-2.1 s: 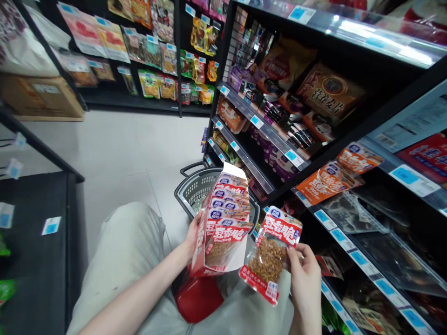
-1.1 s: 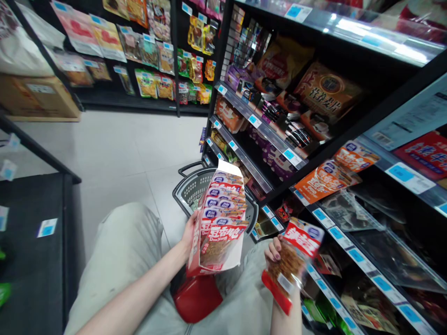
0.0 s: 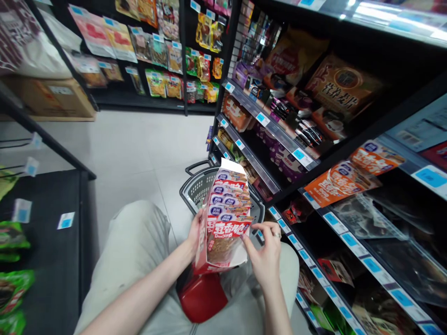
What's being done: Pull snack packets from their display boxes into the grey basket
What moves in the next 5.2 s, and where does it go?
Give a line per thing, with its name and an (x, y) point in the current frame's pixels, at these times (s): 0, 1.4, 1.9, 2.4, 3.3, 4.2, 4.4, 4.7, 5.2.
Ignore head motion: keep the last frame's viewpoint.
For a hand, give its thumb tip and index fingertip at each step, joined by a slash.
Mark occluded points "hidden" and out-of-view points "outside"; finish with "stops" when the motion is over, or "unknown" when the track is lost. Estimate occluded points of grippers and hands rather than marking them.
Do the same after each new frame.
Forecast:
red and white snack display box: (224, 221) hidden (151, 222) (169, 210) (186, 201) (188, 204) (186, 204) (183, 204) (180, 205)
red and clear snack packet: (225, 241) (195, 254) (157, 249) (192, 234) (281, 195) (362, 236) (359, 242) (399, 262) (399, 283)
red and clear snack packet: hidden hidden hidden (167, 238) (183, 226) (184, 227) (181, 227) (179, 226) (177, 227)
right hand: (245, 232)/(250, 228) (223, 237)/(215, 224) (176, 228)/(169, 220) unknown

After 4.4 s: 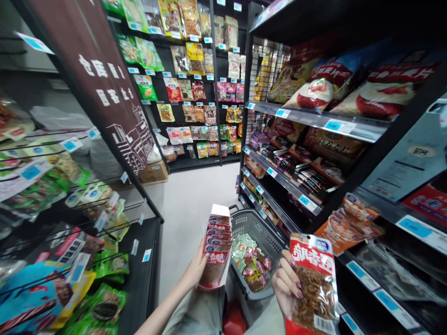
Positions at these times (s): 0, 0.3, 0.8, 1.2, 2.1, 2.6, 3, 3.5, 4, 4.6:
red and clear snack packet: (312, 285) (319, 297) (317, 311) (312, 305) (265, 256) hidden hidden hidden hidden hidden
red and clear snack packet: (213, 266) (212, 265) (210, 266) (210, 266) (212, 267) (211, 269) (210, 268) (226, 258) (250, 278) (255, 278)
right hand: (292, 257)/(294, 268) (300, 271)/(301, 279) (302, 287)/(295, 297) (293, 280)/(291, 289) (276, 254)/(277, 256) (225, 259)/(224, 252) (222, 263)/(219, 262) (240, 254)/(238, 255) (266, 255)/(268, 259) (271, 257)/(274, 262)

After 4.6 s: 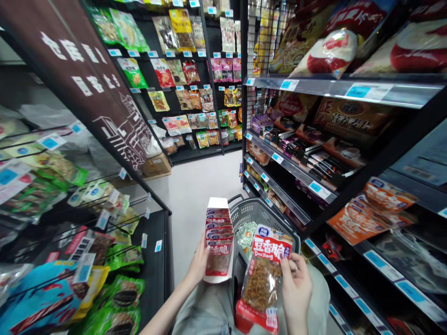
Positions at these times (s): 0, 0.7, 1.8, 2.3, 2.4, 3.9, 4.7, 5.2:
red and clear snack packet: (264, 278) (322, 293) (319, 292) (289, 269) (286, 268) hidden hidden hidden
red and clear snack packet: (218, 258) (217, 258) (217, 258) (217, 258) (217, 258) (219, 257) (273, 262) (281, 262)
right hand: (282, 256)/(285, 259) (302, 263)/(298, 266) (299, 262)/(305, 259) (300, 255)/(300, 256) (300, 256)/(301, 256) (229, 261)/(222, 258) (291, 243)/(289, 244) (298, 244)/(298, 245)

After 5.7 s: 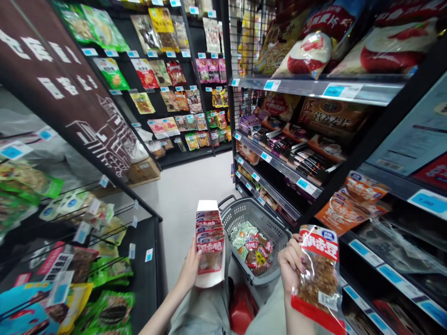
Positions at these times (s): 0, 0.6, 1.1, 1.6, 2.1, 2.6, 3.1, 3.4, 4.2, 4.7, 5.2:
red and clear snack packet: (290, 266) (315, 275) (314, 274) (314, 274) (278, 244) hidden hidden hidden hidden hidden hidden
red and clear snack packet: (210, 256) (209, 255) (209, 256) (209, 256) (211, 255) (211, 255) (210, 259) (210, 259) (302, 294) (316, 309) (281, 288)

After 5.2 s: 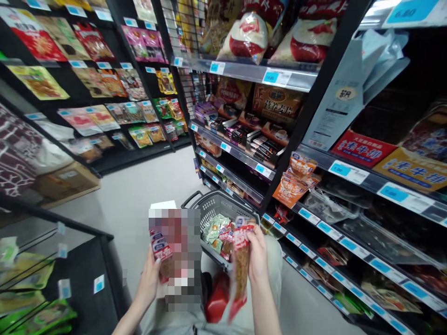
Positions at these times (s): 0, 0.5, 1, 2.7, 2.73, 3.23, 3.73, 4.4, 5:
red and clear snack packet: (241, 267) (248, 241) hidden hidden hidden hidden hidden hidden hidden
red and clear snack packet: hidden hidden (173, 257) (238, 252) (239, 253) (253, 254) (243, 244) (235, 235) hidden
right hand: (247, 230)/(246, 231) (260, 229)/(260, 230) (207, 243)/(202, 241) (228, 233)/(223, 244) (230, 233)/(225, 244) (243, 239)/(238, 246) unknown

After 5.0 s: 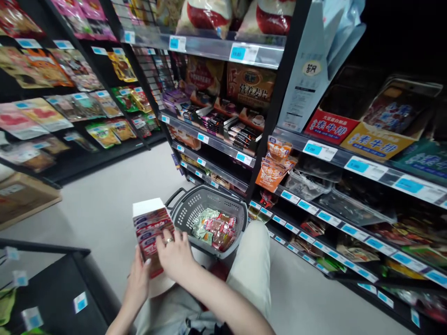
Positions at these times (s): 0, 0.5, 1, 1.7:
red and clear snack packet: (156, 253) (153, 258) (158, 256) (157, 243)
right hand: (160, 248)/(159, 238) (167, 244)/(166, 230) (166, 254)/(167, 245) (175, 229)/(175, 230)

